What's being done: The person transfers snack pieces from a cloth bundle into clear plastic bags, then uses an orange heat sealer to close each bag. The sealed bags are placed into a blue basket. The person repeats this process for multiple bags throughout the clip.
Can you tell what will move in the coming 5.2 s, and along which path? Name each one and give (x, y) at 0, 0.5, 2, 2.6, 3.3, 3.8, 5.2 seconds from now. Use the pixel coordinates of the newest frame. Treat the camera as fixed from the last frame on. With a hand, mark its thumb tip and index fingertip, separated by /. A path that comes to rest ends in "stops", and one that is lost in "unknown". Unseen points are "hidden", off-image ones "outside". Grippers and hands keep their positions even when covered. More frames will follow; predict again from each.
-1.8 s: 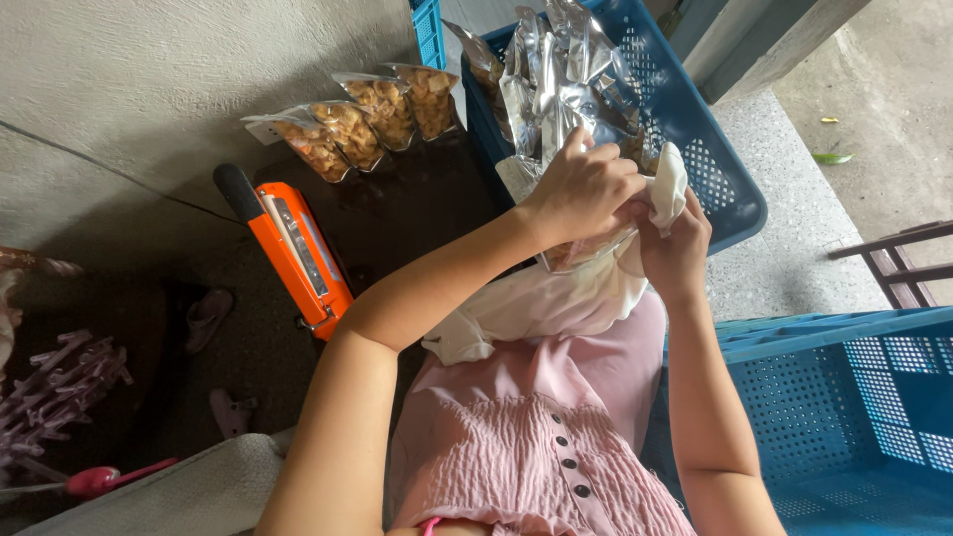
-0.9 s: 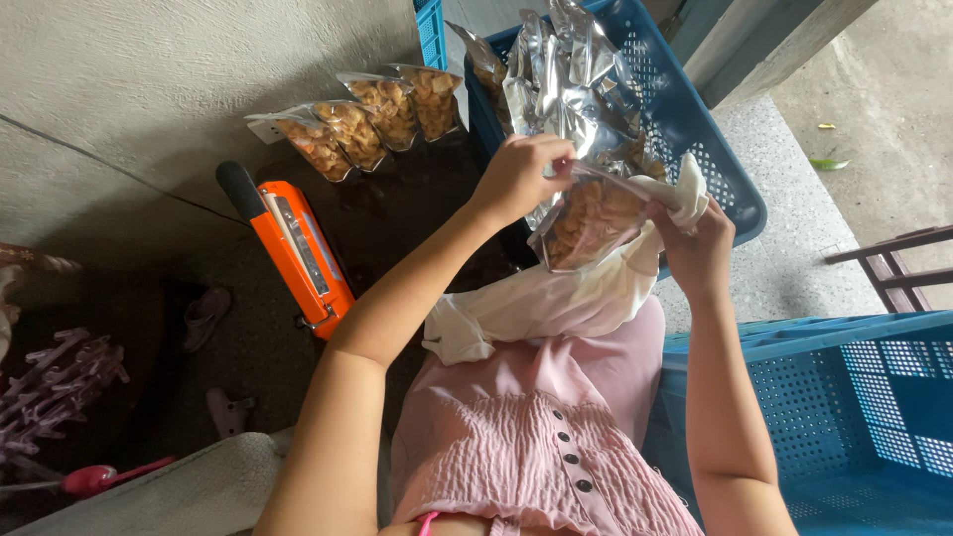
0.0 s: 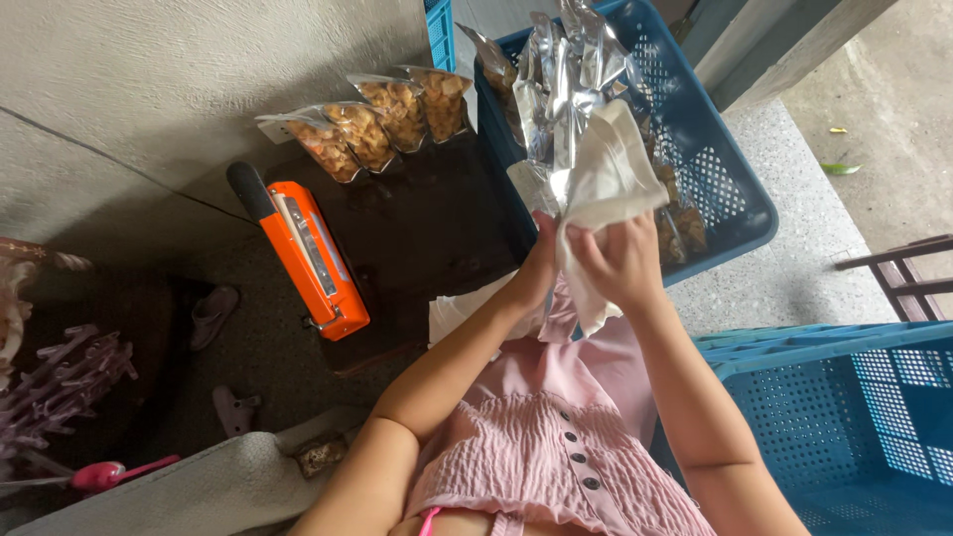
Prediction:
white cloth: (608, 186) (572, 204) (547, 251) (518, 226) (534, 256) (545, 297) (499, 257)
clear foil-backed snack bag: (557, 268) (535, 274) (509, 200) (500, 189) (485, 184) (502, 195) (498, 204)
left hand: (535, 210)/(597, 208) (530, 219)/(580, 235) (491, 232)/(533, 210) (469, 210)/(536, 197) (444, 197)/(494, 189) (435, 163)/(477, 167) (451, 242)/(511, 212)
right hand: (576, 223)/(580, 205) (553, 241)/(551, 226) (522, 280)/(559, 231) (512, 282)/(519, 240) (508, 291)/(537, 238) (558, 273)/(558, 249) (461, 268)/(526, 191)

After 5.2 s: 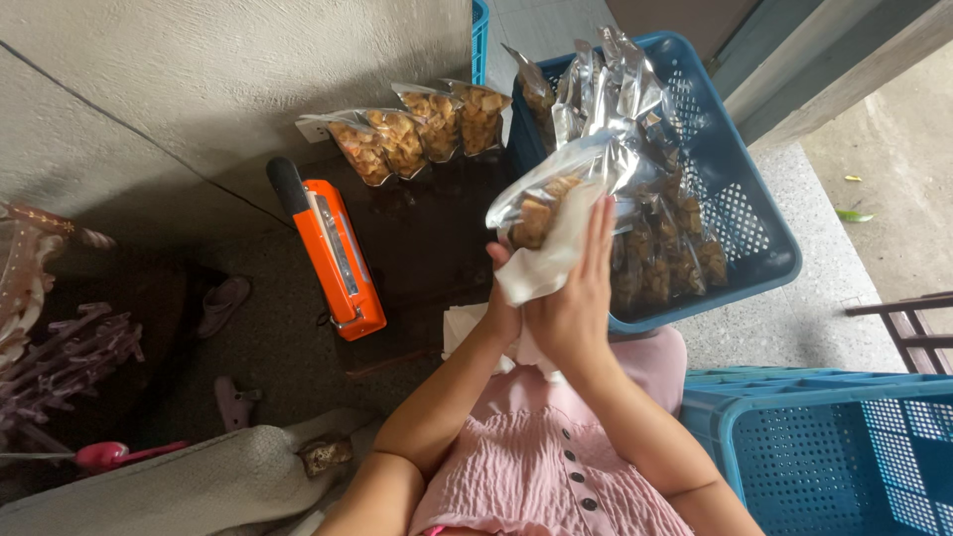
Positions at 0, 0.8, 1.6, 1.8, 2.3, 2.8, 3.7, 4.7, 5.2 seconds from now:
white cloth: (543, 261) (531, 277) (530, 329) (557, 317) (505, 311) (474, 287) (457, 280) (574, 260) (665, 305)
clear foil-backed snack bag: (543, 208) (511, 195) (467, 199) (472, 216) (482, 251) (386, 180) (315, 139) (322, 130) (322, 130)
left hand: (490, 240)/(550, 218) (445, 228)/(510, 192) (396, 200)/(451, 159) (396, 222)/(455, 176) (459, 262)/(465, 216) (366, 156)/(382, 150) (297, 120)/(302, 111) (596, 236)/(617, 199) (730, 249)/(736, 245)
right hand: (501, 267)/(580, 198) (508, 293)/(561, 223) (575, 320)/(550, 302) (603, 273)/(591, 238) (528, 223)/(519, 220) (407, 158)/(399, 137) (429, 189)/(421, 189) (639, 245)/(643, 233) (666, 349)/(670, 289)

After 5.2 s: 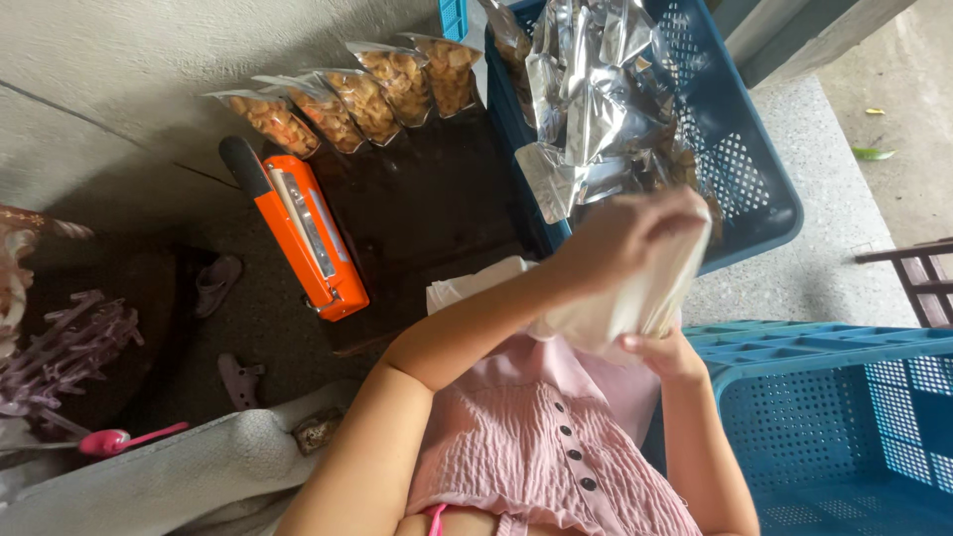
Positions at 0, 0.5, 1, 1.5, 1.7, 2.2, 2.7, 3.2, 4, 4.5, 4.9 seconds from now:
white cloth: (633, 290) (616, 283) (608, 258) (688, 256) (662, 261) (621, 273) (654, 264) (591, 270) (586, 267) (586, 274) (595, 273)
clear foil-backed snack bag: (554, 183) (554, 183) (574, 206) (607, 249) (584, 271) (536, 318) (542, 321) (545, 338) (538, 339) (516, 301) (518, 296)
left hand: (693, 231)/(700, 226) (534, 182)/(526, 184) (575, 224)/(579, 226) (618, 240)/(584, 183) (600, 216)/(611, 206) (562, 232)/(562, 242) (575, 245)/(564, 237) (563, 256)/(583, 241) (568, 246)/(585, 234) (533, 208)/(536, 216) (555, 221)/(560, 223)
right hand: (639, 333)/(643, 270) (705, 229)/(707, 210) (619, 270)/(620, 240) (681, 262)/(687, 247) (657, 251)/(664, 240) (608, 278)/(609, 260) (618, 295)/(631, 267) (590, 280)/(585, 253) (587, 278)/(582, 244) (601, 274)/(601, 245) (589, 271)/(586, 243)

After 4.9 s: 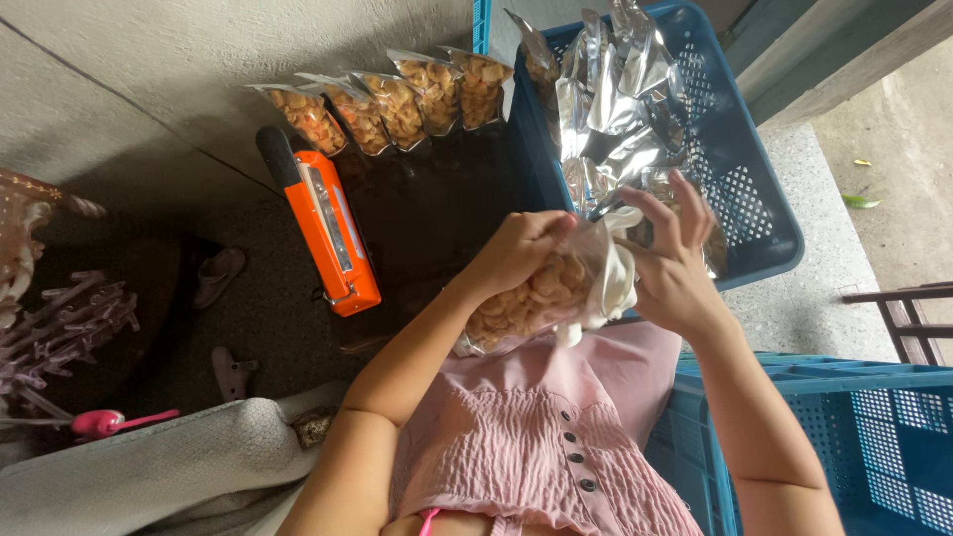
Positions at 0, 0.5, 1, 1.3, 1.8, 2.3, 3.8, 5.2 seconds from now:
white cloth: (610, 275) (617, 286) (660, 287) (659, 296) (615, 304) (611, 301) (590, 319) (480, 317)
clear foil-backed snack bag: (533, 295) (528, 287) (573, 267) (624, 227) (630, 247) (627, 250) (619, 274) (575, 261)
left hand: (578, 222)/(579, 227) (557, 216)/(562, 227) (593, 198)/(585, 222) (603, 174)/(625, 191) (660, 232)/(674, 212) (664, 231)/(663, 216) (599, 243)/(620, 237) (560, 194)/(526, 145)
right hand: (605, 273)/(604, 246) (611, 277)/(609, 250) (639, 274)/(651, 236) (721, 264)/(730, 230) (695, 239)/(705, 223) (681, 239)/(695, 230) (660, 318)/(672, 295) (641, 233)/(607, 210)

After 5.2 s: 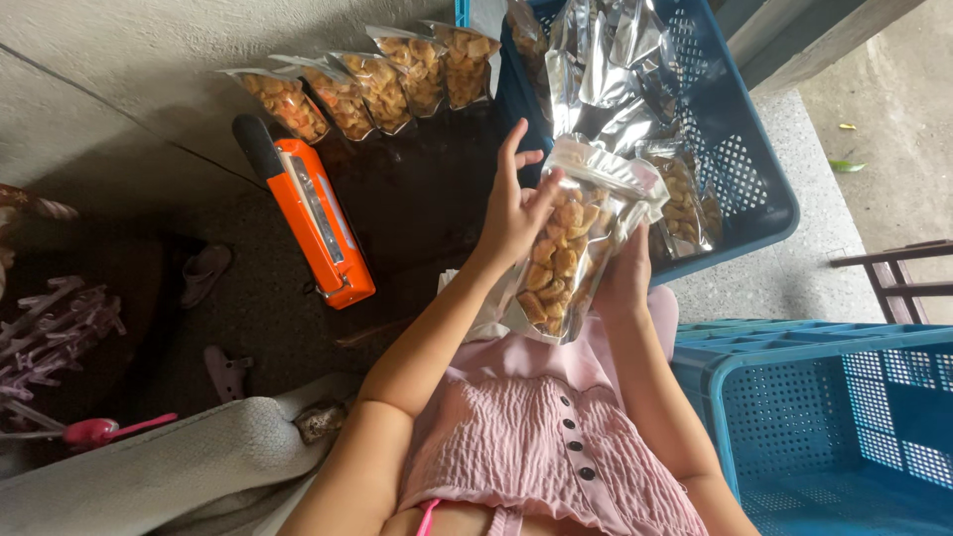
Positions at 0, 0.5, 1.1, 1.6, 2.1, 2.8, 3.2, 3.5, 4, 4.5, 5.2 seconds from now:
white cloth: (476, 305) (467, 303) (505, 242) (542, 281) (598, 289) (520, 356) (558, 341) (546, 341) stops
clear foil-backed snack bag: (573, 246) (584, 231) (540, 234) (520, 235) (582, 279) (493, 242) (370, 171) (338, 144) (321, 101) (312, 111) (320, 121)
clear foil-backed snack bag: (466, 64) (466, 64) (466, 64) (466, 64) (466, 64) (466, 64) (466, 64) (466, 64) (464, 35) (472, 58) (525, 181)
left hand: (558, 177)/(521, 127) (582, 268)/(545, 213) (520, 250)/(533, 217) (507, 267)/(506, 229) (607, 345)/(577, 289) (518, 294)/(470, 257) (408, 187)/(332, 175) (370, 148)/(296, 136) (352, 109)/(276, 105) (354, 116)/(269, 117) (495, 220)/(493, 183)
right hand: (640, 215)/(604, 192) (631, 215)/(608, 192) (513, 276)/(512, 226) (532, 324)/(558, 272) (605, 349)/(616, 294) (522, 342)/(521, 308) (650, 251)/(656, 244) (604, 218)/(610, 195) (391, 70)/(392, 36) (478, 20)/(479, 20) (554, 118)/(553, 109)

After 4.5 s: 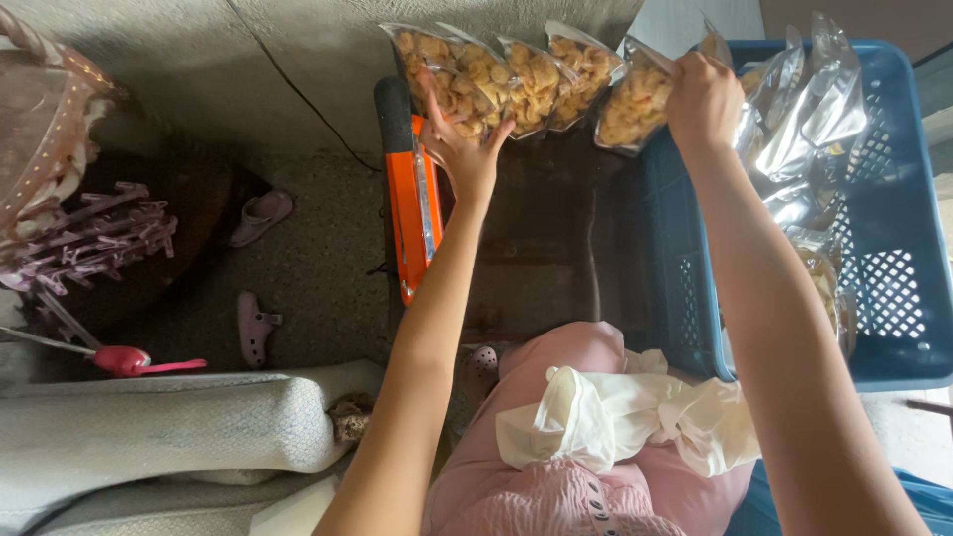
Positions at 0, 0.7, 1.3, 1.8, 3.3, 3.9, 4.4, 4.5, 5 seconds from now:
orange heat sealer: (411, 201) (411, 201) (411, 201) (411, 201) (430, 224) (451, 269) (501, 247) (517, 247) (528, 237)
clear foil-backed snack bag: (636, 101) (674, 252) (642, 116) (637, 109) stops
clear foil-backed snack bag: (529, 89) (529, 89) (540, 99) (580, 174) (629, 309) (649, 289) (656, 288) (656, 290) (666, 308)
left hand: (513, 125)/(429, 98) (647, 290)/(648, 246) (536, 72)/(541, 61) (585, 111)/(606, 105) (466, 323)/(421, 302) (435, 369)/(410, 333) (437, 314)/(435, 269) (446, 303)/(450, 259) (431, 260)/(464, 222)
right hand: (679, 70)/(679, 70) (765, 207)/(765, 196) (680, 95)/(681, 86) (602, 197)/(639, 147) (634, 383)/(654, 325) (650, 348)/(669, 304) (653, 333)/(672, 296) (652, 333)/(670, 297) (662, 343)/(680, 309)

